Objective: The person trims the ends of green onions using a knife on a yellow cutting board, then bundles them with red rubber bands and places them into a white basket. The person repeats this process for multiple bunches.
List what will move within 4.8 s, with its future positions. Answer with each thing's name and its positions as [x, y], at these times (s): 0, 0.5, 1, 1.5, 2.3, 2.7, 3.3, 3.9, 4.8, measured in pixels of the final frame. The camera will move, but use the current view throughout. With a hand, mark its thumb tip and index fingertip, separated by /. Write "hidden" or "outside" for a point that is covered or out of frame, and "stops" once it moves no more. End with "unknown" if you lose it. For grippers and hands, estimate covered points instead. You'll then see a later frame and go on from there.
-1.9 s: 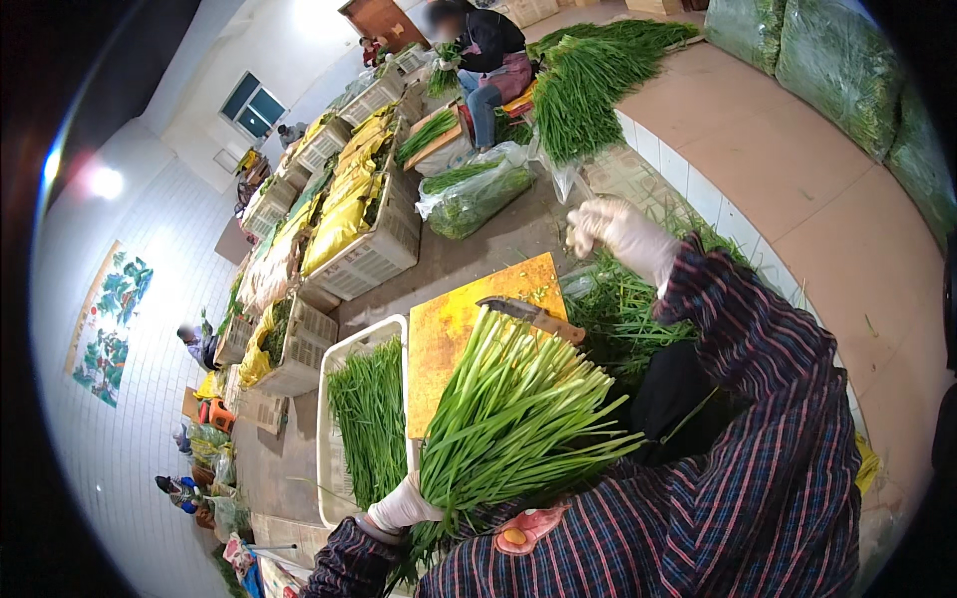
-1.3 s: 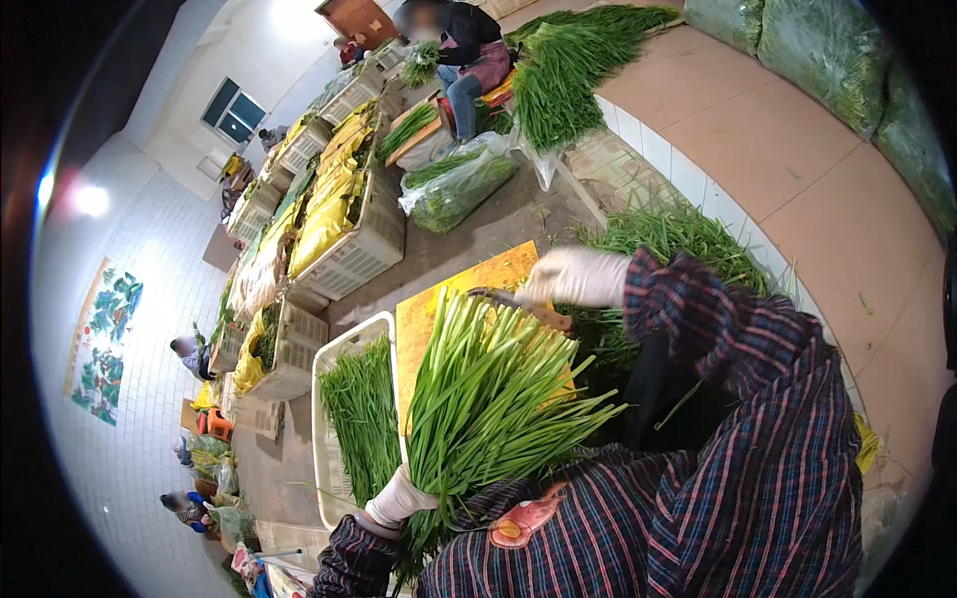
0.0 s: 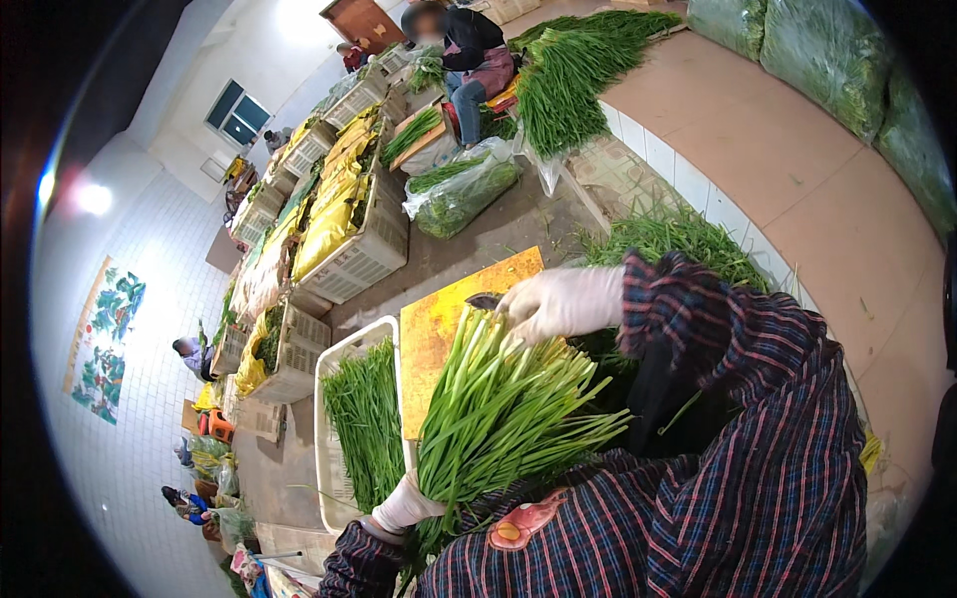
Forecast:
bunch of green onions: [493, 416] [479, 409] [480, 415] [496, 406] [481, 414] [466, 425] [445, 424] [438, 406] [462, 456]
left hand: [452, 502]/[461, 478] [464, 508]/[466, 472] [465, 510]/[468, 478] [471, 506]/[473, 472] [465, 514]/[468, 485] [456, 517]/[461, 493] [434, 520]/[438, 492] [407, 511]/[413, 471] [447, 544]/[415, 496]
right hand: [509, 333]/[511, 324] [550, 332]/[572, 324] [550, 362]/[551, 354] [648, 250]/[656, 249] [691, 278]/[696, 261] [608, 312]/[615, 311] [498, 333]/[498, 317] [653, 288]/[658, 280] [449, 389]/[423, 404]

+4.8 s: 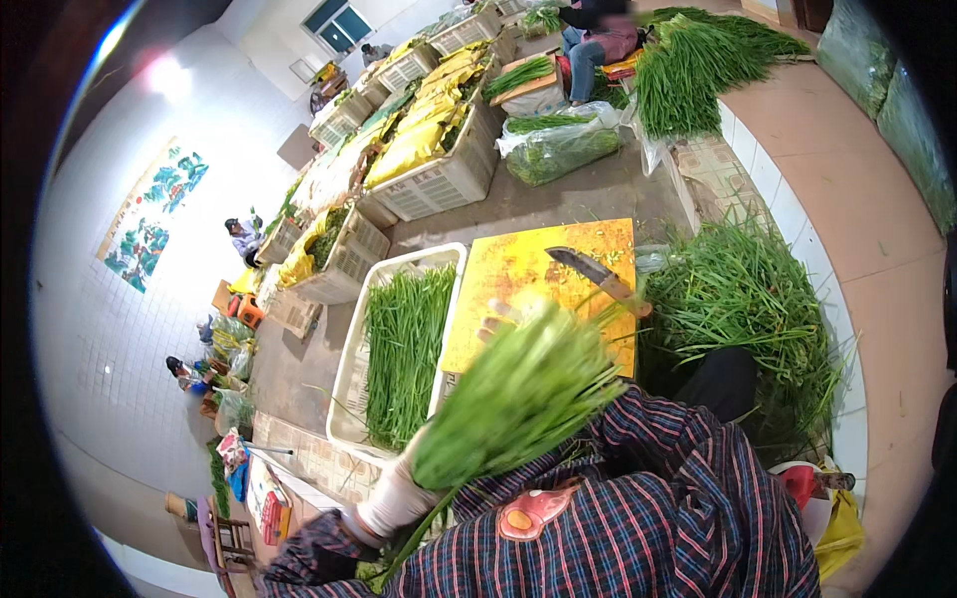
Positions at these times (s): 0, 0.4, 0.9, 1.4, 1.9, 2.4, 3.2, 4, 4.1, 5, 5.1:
bunch of green onions: [508, 404] [535, 452] [538, 446] [524, 440] [518, 429] [512, 417] [498, 437] [527, 447] [528, 438] [517, 436] [508, 448]
left hand: [460, 490]/[445, 431] [455, 508]/[472, 466] [490, 431]/[538, 430] [479, 441]/[532, 426] unknown
right hand: [517, 331]/[484, 339] [520, 388]/[499, 407] [547, 364]/[524, 368] [657, 293]/[638, 290] [613, 426]/[629, 392] [518, 390]/[523, 363] [505, 385]/[503, 366] [543, 427]/[540, 395] [573, 378]/[591, 359] [539, 419]/[497, 373] [561, 452]/[485, 410]

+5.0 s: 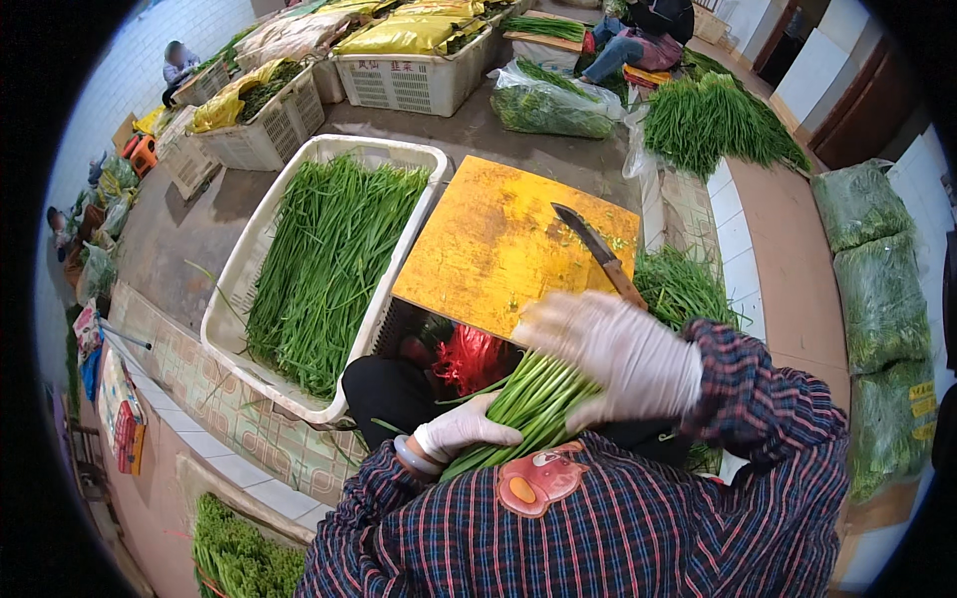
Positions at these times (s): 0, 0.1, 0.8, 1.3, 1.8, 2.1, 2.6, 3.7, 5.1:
bunch of green onions: [523, 411] [516, 426] [505, 430] [506, 425] [388, 399] [221, 284] [275, 244] [518, 215] [498, 236]
left hand: [525, 443]/[546, 395] [521, 437]/[547, 398] [510, 439]/[545, 409] [510, 430]/[543, 409] [350, 351]/[292, 264] [317, 310]/[392, 177] [292, 184]/[362, 101] [500, 222]/[526, 234] [475, 260]/[494, 267]
right hand: [581, 400]/[545, 336] [584, 438]/[512, 378] [547, 396]/[500, 381] [551, 401]/[509, 381] [444, 284]/[418, 271] [295, 165]/[271, 137] [358, 139]/[357, 113] [476, 309]/[535, 278] [504, 283]/[509, 287]

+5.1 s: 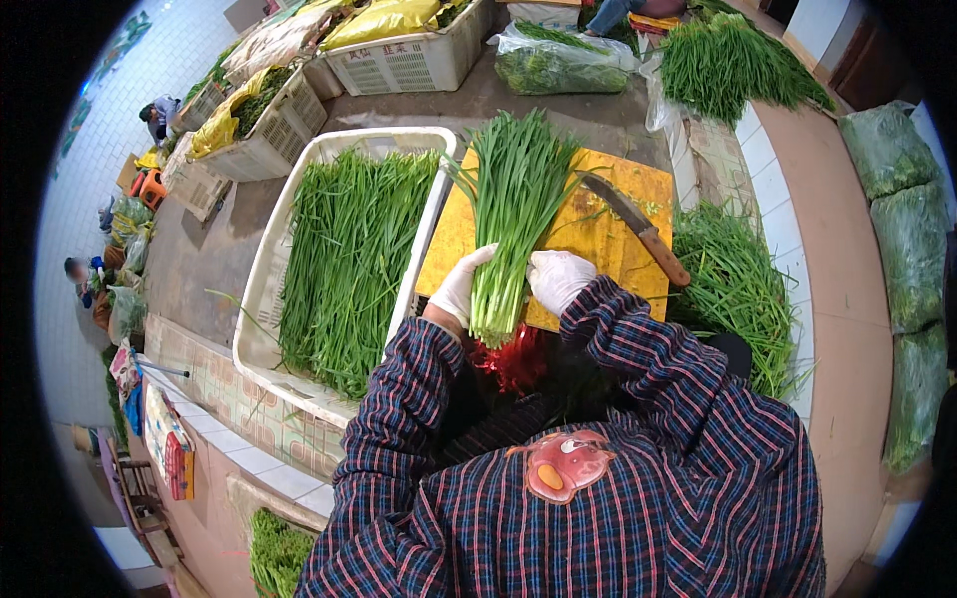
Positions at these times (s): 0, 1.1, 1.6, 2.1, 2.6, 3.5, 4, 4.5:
bunch of green onions: [513, 217] [503, 228] [504, 220] [508, 213] [517, 216] [545, 212] [534, 212] [521, 214]
red tie band: hidden hidden [564, 393] [598, 277] [597, 274] [596, 270] [616, 288] [621, 288]
left hand: [491, 248]/[514, 251] [482, 238]/[509, 241] [483, 235]/[517, 237] [475, 230]/[517, 229] [484, 238]/[520, 243] [548, 271]/[505, 233] [548, 271]/[498, 231] [543, 270]/[495, 234]
right hand: [526, 267]/[533, 269] [494, 355]/[500, 362] [630, 409]/[637, 419] [608, 266]/[606, 269] [558, 246]/[556, 250] [581, 267]/[587, 267] [610, 275]/[594, 283] [618, 275]/[606, 280]

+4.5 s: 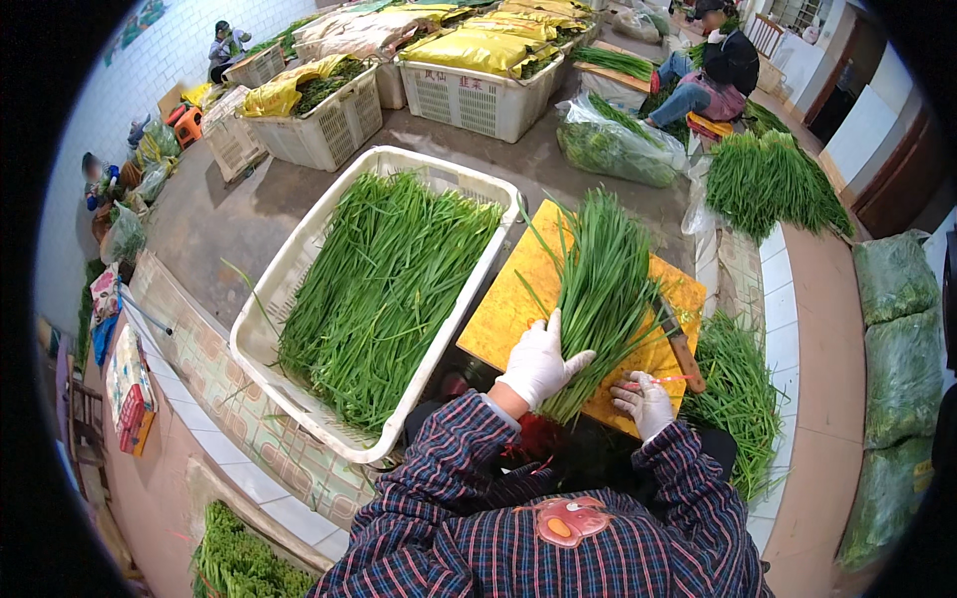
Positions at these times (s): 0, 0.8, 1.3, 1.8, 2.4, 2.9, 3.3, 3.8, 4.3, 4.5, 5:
bunch of green onions: [595, 303] [600, 293] [595, 300] [591, 293] [606, 296] [582, 291] [568, 294] stops
red tie band: [640, 383] [531, 328] stops
left hand: [590, 355]/[551, 309] [574, 380]/[539, 331] [571, 363]/[543, 320] [563, 361]/[542, 321] [564, 361]/[547, 325] [442, 281]/[423, 255] [474, 263]/[463, 228] [439, 263]/[421, 231] [440, 253]/[421, 220] [453, 255]/[445, 228] [445, 251]/[436, 217]
right hand: [645, 372]/[631, 373] [557, 334]/[552, 320] [624, 343]/[631, 325] [576, 356]/[580, 330] [562, 347]/[556, 323] [555, 337]/[549, 305] [535, 303]/[531, 283] [470, 223]/[498, 208] [446, 209]/[472, 188] [443, 227]/[460, 192] [447, 238]/[447, 204]

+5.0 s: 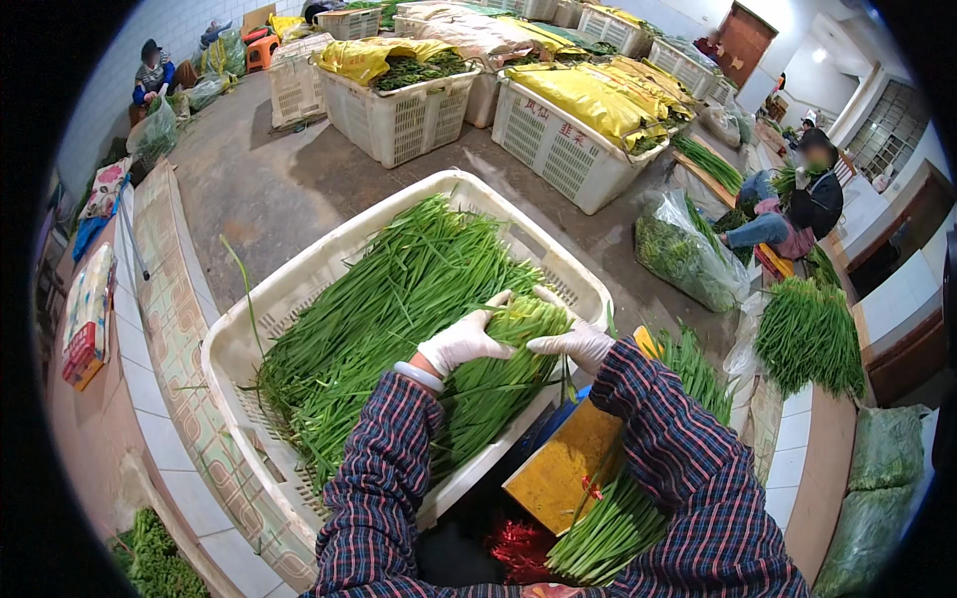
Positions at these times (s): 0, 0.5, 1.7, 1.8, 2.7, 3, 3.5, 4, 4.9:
bunch of green onions: [493, 377] [486, 400] [329, 485] [325, 488] [760, 414] hidden outside outside [699, 539]
left hand: [515, 351]/[512, 297] [528, 376]/[496, 316] [301, 484]/[321, 463] [294, 485]/[314, 461] [640, 535]/[709, 390] unknown
right hand: [532, 346]/[534, 289] [510, 325]/[515, 315] outside/[341, 561] outside/[330, 518] [743, 486]/[754, 346] unknown

